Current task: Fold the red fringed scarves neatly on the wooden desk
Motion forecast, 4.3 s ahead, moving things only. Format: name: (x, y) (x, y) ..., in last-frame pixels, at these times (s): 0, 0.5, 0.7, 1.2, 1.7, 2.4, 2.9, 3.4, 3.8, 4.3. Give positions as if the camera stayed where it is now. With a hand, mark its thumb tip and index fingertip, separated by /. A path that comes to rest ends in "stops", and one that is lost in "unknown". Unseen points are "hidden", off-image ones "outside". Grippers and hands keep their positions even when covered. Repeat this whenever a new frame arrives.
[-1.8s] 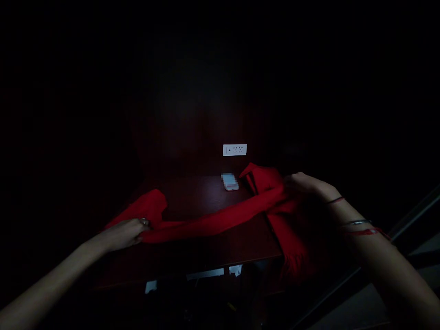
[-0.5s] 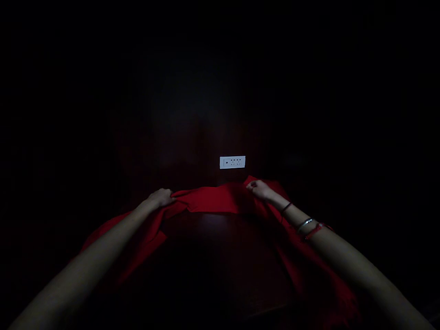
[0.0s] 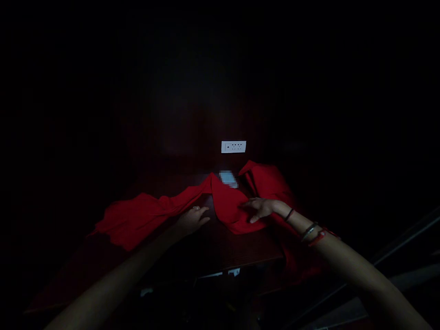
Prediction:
red fringed scarf: (203, 193) (209, 196) (212, 203) (206, 204) (203, 206) (194, 214) (189, 211) (190, 221) (195, 214) (207, 216)
left hand: (208, 217)/(209, 207) (211, 208)/(212, 206) (209, 212)/(210, 205) (202, 230)/(208, 218) (192, 231)/(202, 224) (169, 248)/(184, 238) (178, 192)/(180, 193) (150, 223)/(158, 213) (200, 176)/(204, 170) (176, 221)/(180, 216)

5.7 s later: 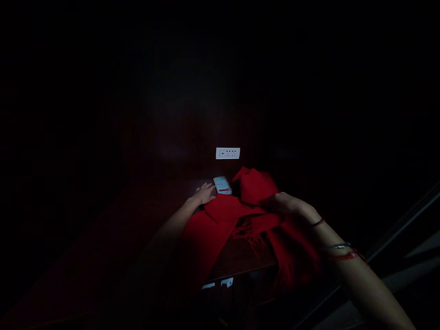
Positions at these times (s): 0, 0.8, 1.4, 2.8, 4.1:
red fringed scarf: (223, 214) (215, 211) (209, 210) (187, 213) (183, 212)
left hand: (214, 198)/(215, 188) (207, 212)/(207, 199) unknown
right hand: (274, 206)/(267, 206) (258, 223)/(251, 207) (273, 192)/(272, 194) (196, 207)/(198, 204) (188, 187)/(184, 187)

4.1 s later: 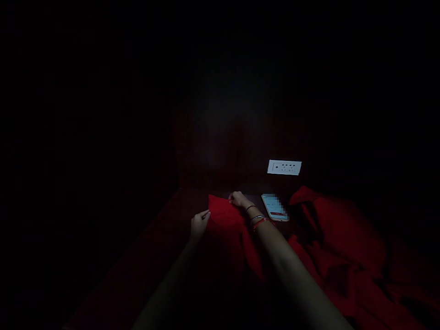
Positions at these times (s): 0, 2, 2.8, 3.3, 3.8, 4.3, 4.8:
red fringed scarf: (227, 231) (227, 230) (233, 232) (236, 236) (250, 243) (255, 238) (238, 238)
left hand: (210, 213)/(211, 211) (206, 211)/(204, 214) (217, 230)/(217, 219) (225, 238)/(223, 222) (237, 232)/(236, 220) unknown
right hand: (233, 201)/(229, 200) (225, 206)/(222, 191) unknown

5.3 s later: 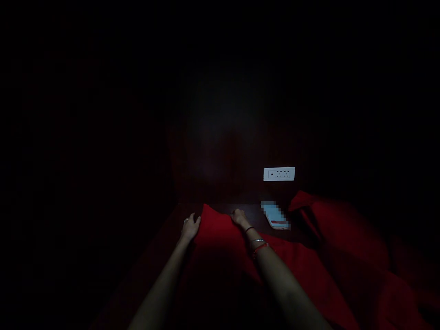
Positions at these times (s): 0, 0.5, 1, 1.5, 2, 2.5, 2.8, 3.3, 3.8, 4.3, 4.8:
red fringed scarf: (225, 244) (228, 235) (225, 236) (223, 248) (221, 251) (222, 248) (224, 245) (221, 251) (220, 252) (220, 255) (224, 246)
left hand: (200, 217)/(195, 213) (205, 206)/(206, 201) (203, 202)/(204, 198) (201, 215)/(201, 212) (201, 218)/(200, 218) (199, 219)/(200, 218) (201, 218)/(202, 216) (202, 218)/(205, 209) (205, 223)/(209, 220) (194, 227)/(200, 227) (199, 214)/(203, 213)
right hand: (230, 217)/(229, 217) (232, 204)/(231, 204) (231, 206)/(229, 206) (220, 219)/(214, 218) (216, 227)/(215, 223) (226, 218)/(222, 217) (232, 210)/(228, 208) (217, 216)/(216, 209) (220, 212)/(221, 214) (212, 225)/(216, 219) (224, 203)/(223, 201)

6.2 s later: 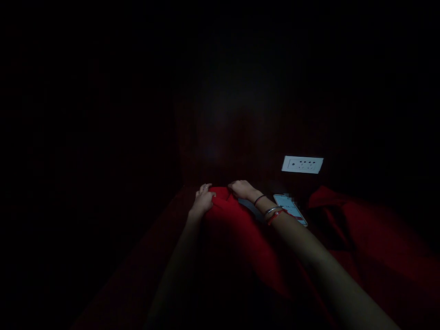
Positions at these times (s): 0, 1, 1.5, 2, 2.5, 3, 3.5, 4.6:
red fringed scarf: (234, 235) (234, 237) (233, 246) (246, 251) (243, 242) (246, 240) (247, 237) (250, 241)
left hand: (212, 199)/(215, 200) (213, 208)/(208, 196) (219, 252)/(218, 234) (231, 233)/(226, 217) (227, 222)/(223, 211) (224, 198)/(225, 194) unknown
right hand: (234, 190)/(230, 191) (235, 231)/(235, 214) (236, 239)/(239, 224) (247, 208)/(246, 205) (239, 202)/(236, 204) (257, 211)/(254, 213) (258, 206)/(255, 207) (256, 225)/(255, 220)

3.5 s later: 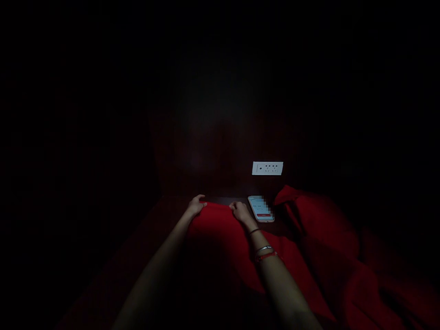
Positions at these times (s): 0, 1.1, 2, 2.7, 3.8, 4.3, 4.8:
red fringed scarf: (223, 238) (224, 241) (224, 243) (222, 245) (218, 246) (216, 245) (226, 255)
right hand: (232, 208)/(230, 209) (230, 225)/(230, 221) (247, 223)/(242, 221) (228, 238)/(227, 226) (210, 217)/(208, 214) (202, 222)/(203, 207) (235, 270)/(233, 249)

